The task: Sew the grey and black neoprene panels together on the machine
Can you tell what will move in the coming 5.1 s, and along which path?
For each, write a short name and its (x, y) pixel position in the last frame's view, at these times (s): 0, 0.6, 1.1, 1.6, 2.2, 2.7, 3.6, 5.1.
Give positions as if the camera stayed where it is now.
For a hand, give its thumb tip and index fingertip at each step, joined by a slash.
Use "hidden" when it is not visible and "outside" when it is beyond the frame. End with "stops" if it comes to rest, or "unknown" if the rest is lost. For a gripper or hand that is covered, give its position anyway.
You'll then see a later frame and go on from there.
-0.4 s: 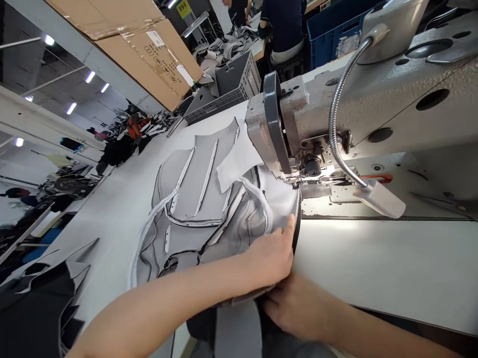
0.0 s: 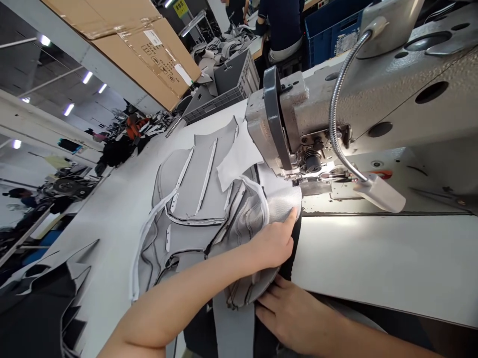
grey and black neoprene panel assembly: (220, 229) (221, 218) (229, 211) (232, 207) (232, 208) (215, 212) (225, 217) (230, 213)
left hand: (287, 236)/(293, 207) (292, 218)/(295, 190) (287, 220)/(295, 192) (280, 213)/(294, 195) (293, 205)/(297, 207) (288, 217)/(284, 198) (291, 228)/(300, 196) (292, 207)/(295, 192)
right hand: (261, 322)/(257, 309) (289, 286)/(275, 271) (309, 253)/(291, 245) (318, 250)/(291, 235) (316, 248)/(285, 226) (284, 245)/(274, 243) unknown

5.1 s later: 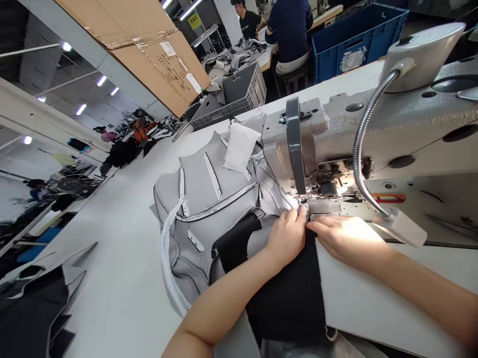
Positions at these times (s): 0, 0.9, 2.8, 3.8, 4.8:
grey and black neoprene panel assembly: (235, 227) (234, 227) (234, 223) (224, 223) (235, 224)
right hand: (321, 232)/(312, 231) (320, 247)/(309, 237) unknown

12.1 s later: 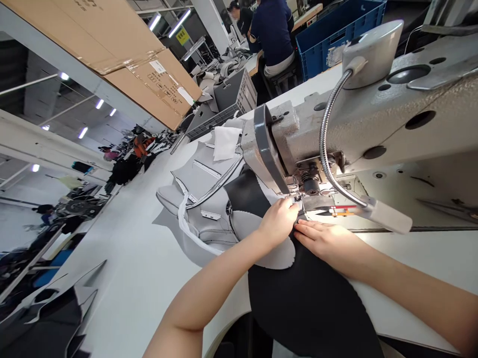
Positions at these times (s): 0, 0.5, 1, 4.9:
grey and black neoprene panel assembly: (246, 217) (237, 212) (229, 209) (221, 205)
left hand: (293, 212)/(295, 216) (301, 217)/(301, 220) (332, 247)/(318, 238) (284, 190)/(286, 217)
right hand: (311, 243)/(295, 236) (313, 229)/(293, 217) unknown

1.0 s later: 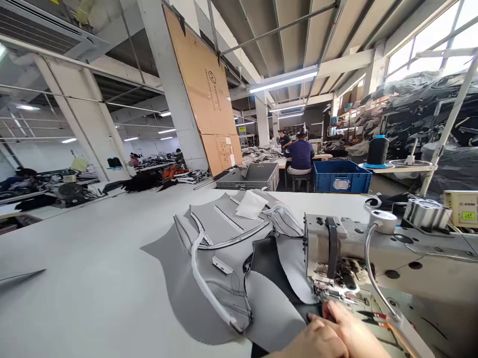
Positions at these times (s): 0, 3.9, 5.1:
left hand: outside (312, 274)/(309, 306) (287, 261)/(300, 287)

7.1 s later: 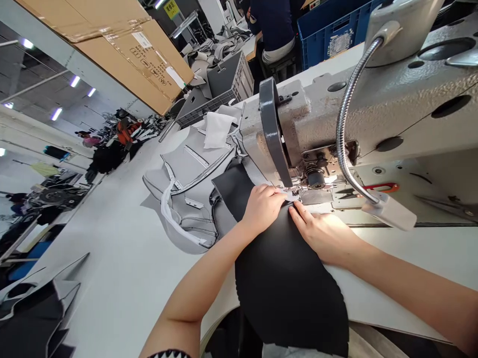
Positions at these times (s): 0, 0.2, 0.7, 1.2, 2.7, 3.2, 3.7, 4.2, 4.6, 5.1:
grey and black neoprene panel assembly: (235, 204) (236, 205) (237, 205) (237, 207) (120, 271) (162, 274) (190, 276) (204, 232) (206, 226) (212, 225)
left hand: (283, 197)/(285, 199) (285, 200)/(285, 203) (285, 198)/(288, 200) (291, 201)/(293, 208) outside/(78, 288) unknown

